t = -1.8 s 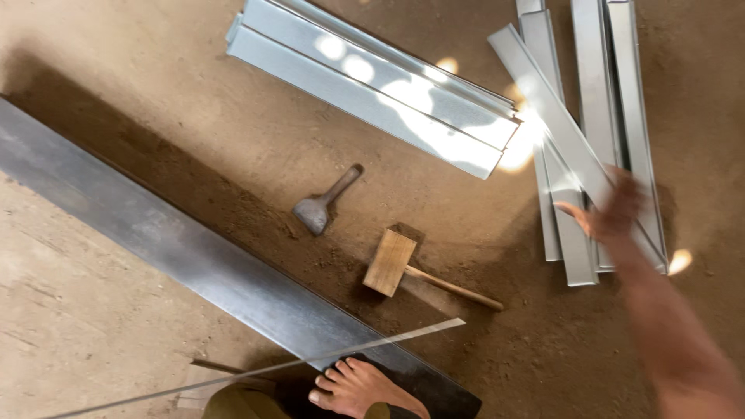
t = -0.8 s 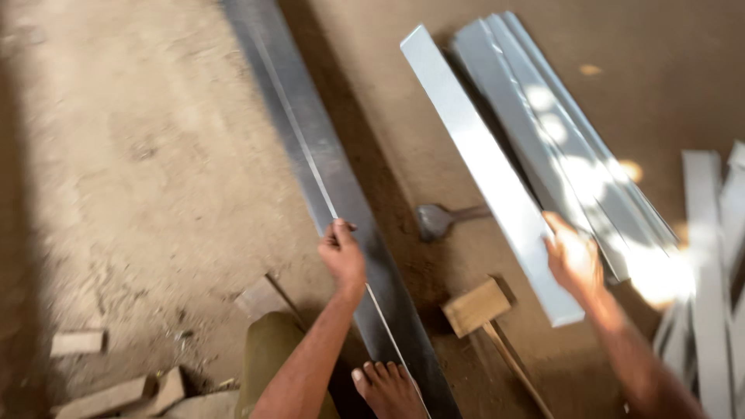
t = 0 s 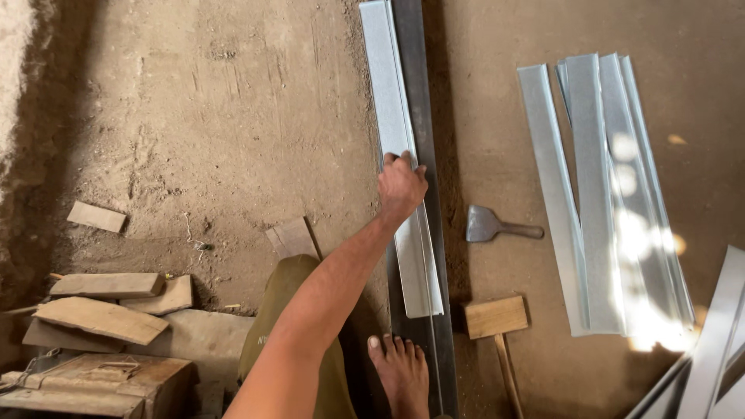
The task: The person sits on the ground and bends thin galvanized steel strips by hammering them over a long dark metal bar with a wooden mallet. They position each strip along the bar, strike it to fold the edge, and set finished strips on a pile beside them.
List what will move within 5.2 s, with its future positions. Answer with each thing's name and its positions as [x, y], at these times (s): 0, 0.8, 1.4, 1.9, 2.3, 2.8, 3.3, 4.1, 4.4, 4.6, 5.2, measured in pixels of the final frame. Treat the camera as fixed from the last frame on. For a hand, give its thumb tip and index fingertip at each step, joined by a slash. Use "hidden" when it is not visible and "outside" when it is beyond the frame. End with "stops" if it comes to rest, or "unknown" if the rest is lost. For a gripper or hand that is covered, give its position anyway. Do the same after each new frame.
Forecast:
wooden mallet: [499, 335] [499, 339] [488, 93] [441, 24] [465, 38] [454, 1] outside [446, 13] [455, 16] [446, 27] [464, 1]
galvanized steel strip: [399, 157] [401, 160] [409, 159] [410, 146] stops
long thin metal rod: [411, 175] [418, 166] [425, 159] stops
left hand: [420, 170]/[408, 160] [422, 139]/[409, 118] [421, 127]/[417, 97] stops
right hand: [378, 347]/[387, 340] [488, 363]/[518, 351] [477, 154]/[485, 134] [445, 70]/[456, 48] [457, 109]/[472, 82] [450, 47]/[463, 17] [449, 65]/[466, 34] [450, 66]/[462, 45] [454, 90]/[465, 63] [451, 97]/[463, 76] [455, 70]/[471, 40]

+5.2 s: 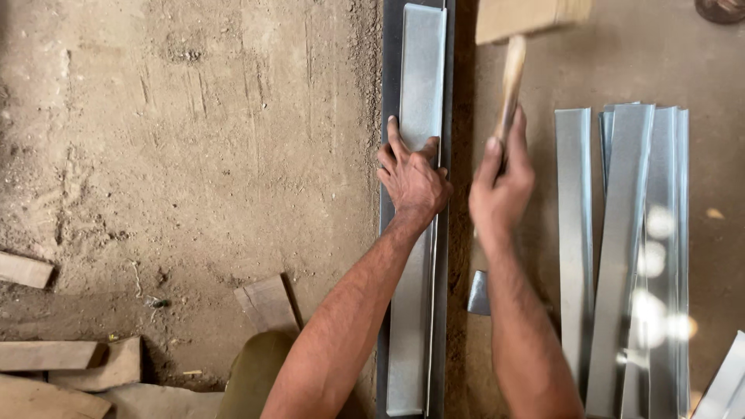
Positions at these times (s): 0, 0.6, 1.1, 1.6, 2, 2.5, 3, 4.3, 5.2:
wooden mallet: [517, 42] [474, 62] [470, 69] [476, 56] [513, 130] [518, 131] [491, 88] [498, 138] [475, 169]
galvanized steel strip: [416, 203] [418, 202] [415, 201] [418, 201] [421, 192] [422, 188] [421, 184] [421, 193] [423, 197]
left hand: [438, 183]/[435, 145] [436, 174]/[435, 140] [439, 179]/[435, 141] [440, 179]/[438, 141] [436, 228]/[436, 190] [441, 224]/[437, 188] [440, 227]/[438, 187] [435, 261]/[436, 227] [433, 276]/[434, 240]
right hand: [491, 135]/[519, 101] [474, 144]/[494, 110] [466, 153]/[487, 120] [481, 136]/[501, 107] [481, 212]/[503, 181] [486, 208]/[507, 177] [485, 174]/[507, 143] [481, 229]/[502, 201] [484, 256]/[507, 230]

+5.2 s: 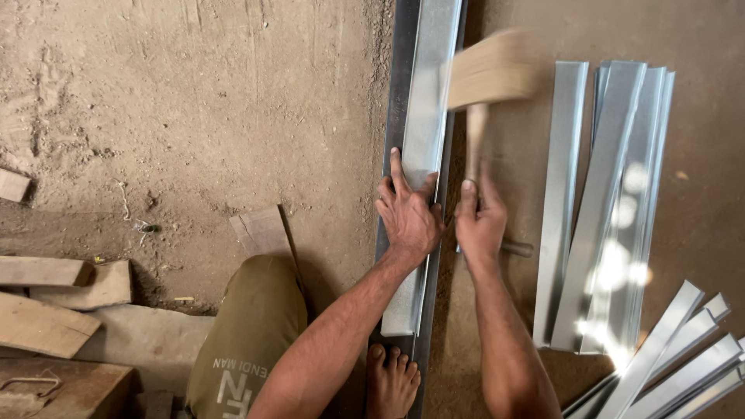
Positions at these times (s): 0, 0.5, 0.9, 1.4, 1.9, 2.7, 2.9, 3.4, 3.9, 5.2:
wooden mallet: [481, 102] [474, 132] [524, 209] [513, 158] [499, 202] [490, 190] [478, 202] [481, 218] [485, 282] [515, 315]
galvanized steel strip: [424, 134] [423, 134] [423, 142] [424, 144] [423, 148] [422, 164] [422, 169] [423, 173] [419, 185] [414, 208]
left hand: [428, 213]/[431, 178] [428, 237]/[431, 198] [428, 249]/[430, 210] [426, 256]/[430, 216] [425, 269]/[429, 230] [424, 290]/[426, 252] [423, 289]/[428, 253] [420, 309]/[426, 271] [420, 323]/[425, 288] [420, 340]/[418, 316]
right hand: [481, 190]/[505, 166] [488, 216]/[512, 195] [473, 264]/[492, 239] [478, 230]/[498, 207] [474, 265]/[496, 243] [468, 272]/[482, 252] [466, 285]/[482, 265] [462, 299]/[472, 278] [459, 348]/[474, 333] [465, 365]/[479, 340]

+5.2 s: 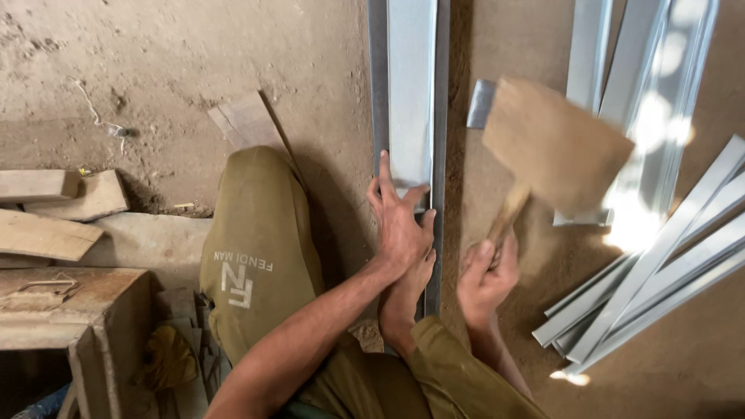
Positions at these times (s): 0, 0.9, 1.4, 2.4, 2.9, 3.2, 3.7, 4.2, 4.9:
wooden mallet: [533, 175] [475, 198] [464, 164] [450, 210] [455, 229] [451, 231] [500, 274] outside outside
galvanized steel strip: [411, 70] [406, 93] [404, 97] [403, 108] [407, 124] [407, 82] [407, 8] outside outside
left hand: [429, 219]/[425, 194] [390, 209]/[395, 173] [387, 206]/[391, 172] [375, 190]/[378, 158] [400, 85]/[392, 60] unknown
right hand: [478, 234]/[493, 209] [462, 267]/[466, 247] [459, 249]/[458, 238] [454, 273]/[455, 263] [455, 285]/[461, 267] [455, 296]/[461, 281] [403, 246]/[407, 238] [522, 6]/[497, 23] outside

